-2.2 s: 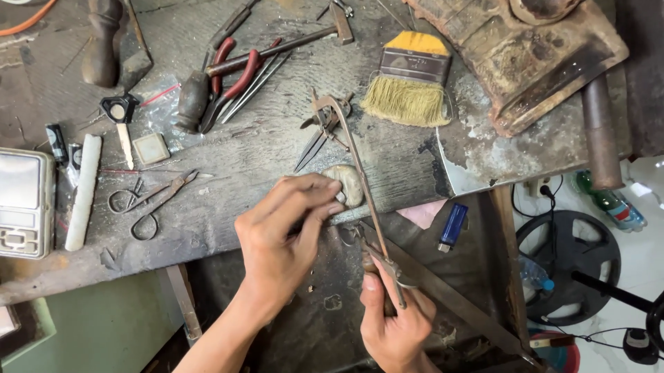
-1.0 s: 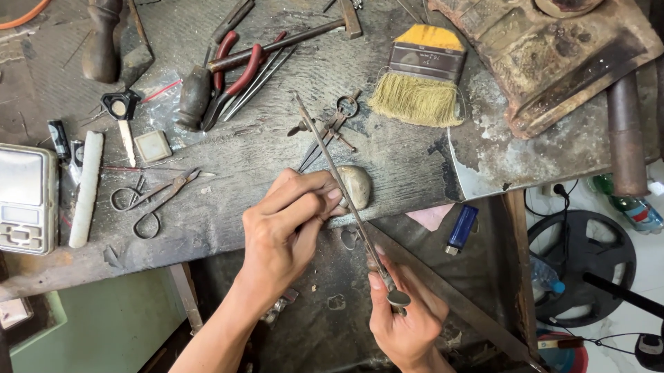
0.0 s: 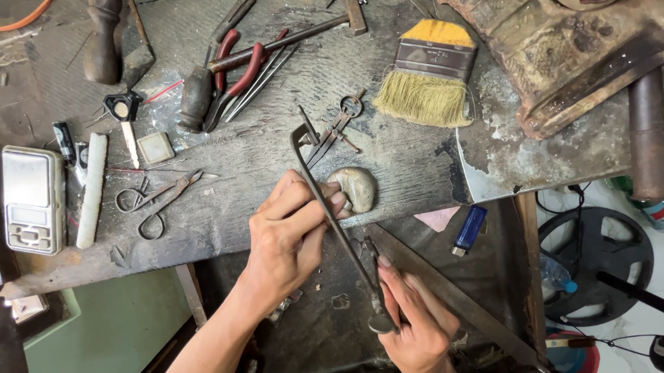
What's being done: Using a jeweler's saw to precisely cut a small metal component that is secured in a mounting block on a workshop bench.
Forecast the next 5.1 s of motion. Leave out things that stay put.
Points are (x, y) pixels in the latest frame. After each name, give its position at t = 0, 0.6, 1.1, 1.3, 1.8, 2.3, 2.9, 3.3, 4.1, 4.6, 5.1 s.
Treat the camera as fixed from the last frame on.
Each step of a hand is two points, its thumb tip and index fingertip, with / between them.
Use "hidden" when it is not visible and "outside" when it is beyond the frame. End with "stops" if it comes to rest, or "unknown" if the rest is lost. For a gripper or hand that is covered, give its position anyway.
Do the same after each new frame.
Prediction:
jeweler's saw: (338, 228) (367, 228) (383, 226) (397, 219) (359, 220) (358, 213) (355, 215) (355, 216) (366, 231) (364, 223) (367, 238)
left hand: (337, 202)/(337, 210) (338, 200)/(325, 223) (341, 204)/(335, 211) (335, 203)/(331, 213) (332, 205)/(332, 213) (329, 202)/(336, 208) (334, 200)/(324, 223) stops
right hand: (388, 279)/(381, 264) (389, 294)/(393, 279) (398, 298)/(402, 285) (405, 296)/(409, 279) (382, 283)/(388, 265) (378, 284)/(386, 264) (376, 280)/(384, 263) (374, 285)/(381, 266) (387, 301)/(393, 289) (383, 293)/(387, 277) (387, 304)/(391, 289)

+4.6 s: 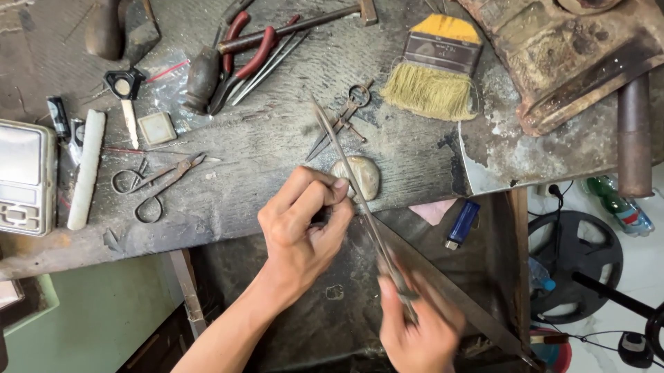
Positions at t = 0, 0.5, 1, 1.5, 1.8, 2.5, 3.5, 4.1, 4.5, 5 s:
jeweler's saw: (366, 211) (368, 226) (361, 208) (358, 208) (370, 210) (371, 225) (376, 234) (375, 221) (358, 209) (358, 204)
left hand: (341, 182)/(330, 211) (338, 183)/(330, 209) (340, 188)/(333, 202) (340, 185)/(334, 205) (342, 185)/(335, 201) (342, 184)/(331, 209) (339, 185)/(330, 209) (341, 190)/(341, 196) (338, 188)/(335, 200) (343, 183)/(333, 205)
right hand: (383, 279)/(387, 264) (387, 290)/(391, 276) (387, 275)/(392, 256) (384, 274)/(387, 258) (387, 281)/(391, 268) (400, 295)/(401, 282) (401, 299)/(402, 285) (404, 282)/(405, 270) (388, 271)/(394, 254) (386, 274)/(388, 253)

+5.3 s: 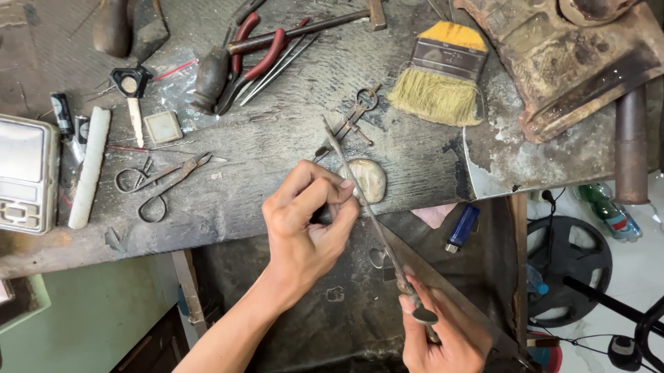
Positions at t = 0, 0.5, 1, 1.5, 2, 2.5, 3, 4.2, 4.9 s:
jeweler's saw: (376, 226) (366, 199) (383, 237) (365, 199) (374, 218) (364, 203) (368, 209) (381, 224) (394, 223)
left hand: (347, 186)/(338, 210) (345, 187)/(333, 213) (346, 190)/(335, 214) (348, 185)/(341, 209) (351, 188)/(348, 198) (346, 186)/(338, 207) stops
right hand: (406, 293)/(408, 281) (389, 269)/(394, 251) (416, 301)/(410, 288) (392, 265)/(395, 244) (401, 280)/(405, 264) (394, 271)/(397, 251) (397, 273)/(398, 256) (408, 286)/(411, 267) (409, 282)/(420, 261)

